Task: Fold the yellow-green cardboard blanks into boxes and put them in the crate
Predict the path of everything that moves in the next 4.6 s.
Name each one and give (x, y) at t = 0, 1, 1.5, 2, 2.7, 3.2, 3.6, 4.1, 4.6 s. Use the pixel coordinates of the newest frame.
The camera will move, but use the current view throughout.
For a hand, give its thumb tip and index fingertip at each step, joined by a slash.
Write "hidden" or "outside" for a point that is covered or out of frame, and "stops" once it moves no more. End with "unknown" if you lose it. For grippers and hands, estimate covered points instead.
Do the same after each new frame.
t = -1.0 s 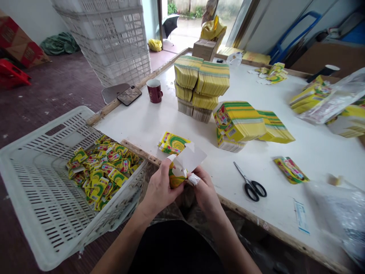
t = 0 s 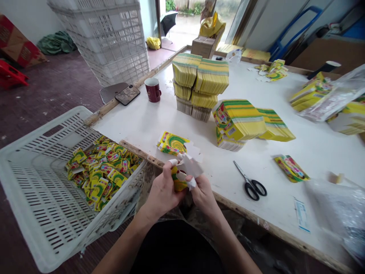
yellow-green cardboard box: (181, 175) (174, 177) (175, 175) (176, 176) (181, 173) (178, 171) (172, 169) hidden hidden
left hand: (184, 185)/(177, 164) (176, 182)/(175, 164) (178, 184)/(173, 161) (178, 185)/(173, 162) (183, 183)/(171, 161) (180, 180)/(166, 163) (175, 179)/(161, 162) (125, 161)/(136, 159) (158, 162)/(160, 158)
right hand: (184, 174)/(179, 159) (179, 181)/(173, 162) (177, 183)/(173, 174) (180, 187)/(175, 175) (191, 174)/(194, 155) (191, 165)/(189, 153) (186, 159)/(180, 152) (189, 155)/(183, 145) (186, 158)/(185, 146)

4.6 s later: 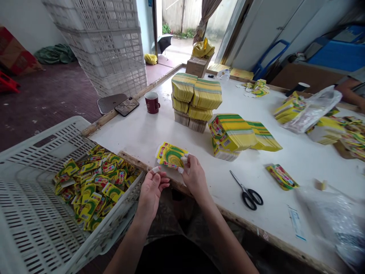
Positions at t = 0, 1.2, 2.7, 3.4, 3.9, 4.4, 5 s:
yellow-green cardboard box: (174, 156) (151, 183) (167, 181) (178, 179) (176, 182) (176, 177) (172, 179)
left hand: (159, 174)/(160, 169) (137, 180)/(155, 172) (167, 191)/(154, 162) (176, 189)/(165, 165) (173, 189)/(172, 170) (169, 182)/(172, 167) (172, 184)/(168, 168)
right hand: (185, 168)/(184, 157) (155, 209)/(160, 185) (181, 181)/(177, 182) (187, 173)/(176, 170) (181, 174)/(173, 173) (184, 177)/(184, 176) (188, 186)/(184, 182)

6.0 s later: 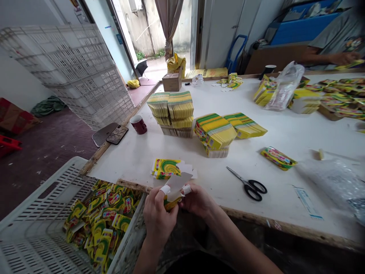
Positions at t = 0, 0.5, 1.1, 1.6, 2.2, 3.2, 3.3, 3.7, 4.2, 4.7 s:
yellow-green cardboard box: (173, 197) (169, 198) (178, 202) (178, 197) (173, 197) (174, 200) (175, 199) (174, 197) (165, 199) hidden
left hand: (170, 197)/(166, 190) (171, 199)/(162, 188) (179, 206)/(173, 188) (181, 203)/(169, 183) (176, 203)/(169, 188) (179, 209)/(173, 189) (178, 208)/(173, 188) (176, 205)/(171, 185) (170, 207)/(163, 188) (124, 192)/(127, 186)

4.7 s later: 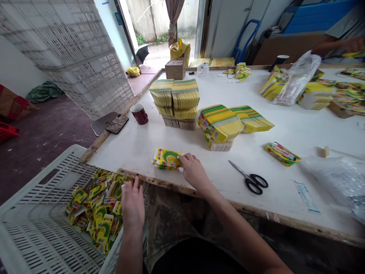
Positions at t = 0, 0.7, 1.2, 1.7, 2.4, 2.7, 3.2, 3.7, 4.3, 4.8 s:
yellow-green cardboard box: (171, 158) (172, 155) (152, 191) (170, 185) (172, 179) (168, 181) (163, 183) (160, 183) (159, 182) (162, 179)
left hand: (125, 180)/(128, 175) (165, 183)/(162, 174) (137, 186)/(157, 179) (158, 178)/(160, 176) (169, 179)/(172, 177) (170, 179)/(163, 171) (173, 179)/(159, 171) (166, 178)/(160, 171) (162, 177)/(148, 168) (161, 178)/(153, 167)
right hand: (185, 166)/(179, 159) (184, 170)/(183, 161) (165, 215)/(167, 198) (176, 188)/(178, 191) (180, 180)/(186, 187) (178, 184)/(183, 190) (175, 193)/(174, 197) (170, 199)/(172, 199) (175, 195)/(174, 194) (175, 194)/(175, 193)

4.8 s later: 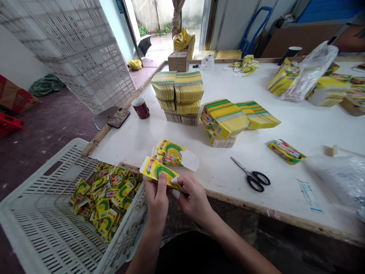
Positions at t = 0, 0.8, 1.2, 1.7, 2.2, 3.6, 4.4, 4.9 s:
yellow-green cardboard box: (162, 174) (163, 172) (164, 172) (163, 171) (159, 177) (160, 177) (157, 182) (174, 192)
left hand: (162, 173)/(154, 162) (167, 173)/(140, 162) (160, 173)/(149, 163) (160, 175)/(150, 165) (169, 180)/(167, 168) (166, 175)/(170, 168) (159, 175)/(162, 172) (181, 188)/(186, 183)
right hand: (176, 189)/(175, 188) (179, 186)/(178, 188) (180, 187)/(178, 188) (176, 190)/(178, 188) (173, 196)/(178, 197) (173, 195)/(173, 197) (176, 186)/(181, 188) (181, 181)/(187, 190)

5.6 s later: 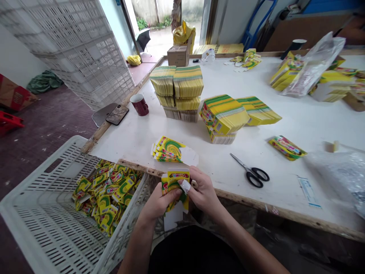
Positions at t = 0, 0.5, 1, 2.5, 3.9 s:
yellow-green cardboard box: (175, 190) (155, 177) (159, 178) (182, 184) (177, 185)
left hand: (181, 189)/(186, 182) (156, 180)/(167, 169) (161, 188)/(162, 174) (186, 191)/(177, 176) (177, 192)/(174, 176)
right hand: (181, 179)/(182, 186) (179, 186)/(179, 186) (174, 189)/(177, 184) (186, 178)/(174, 176) (176, 196)/(169, 175)

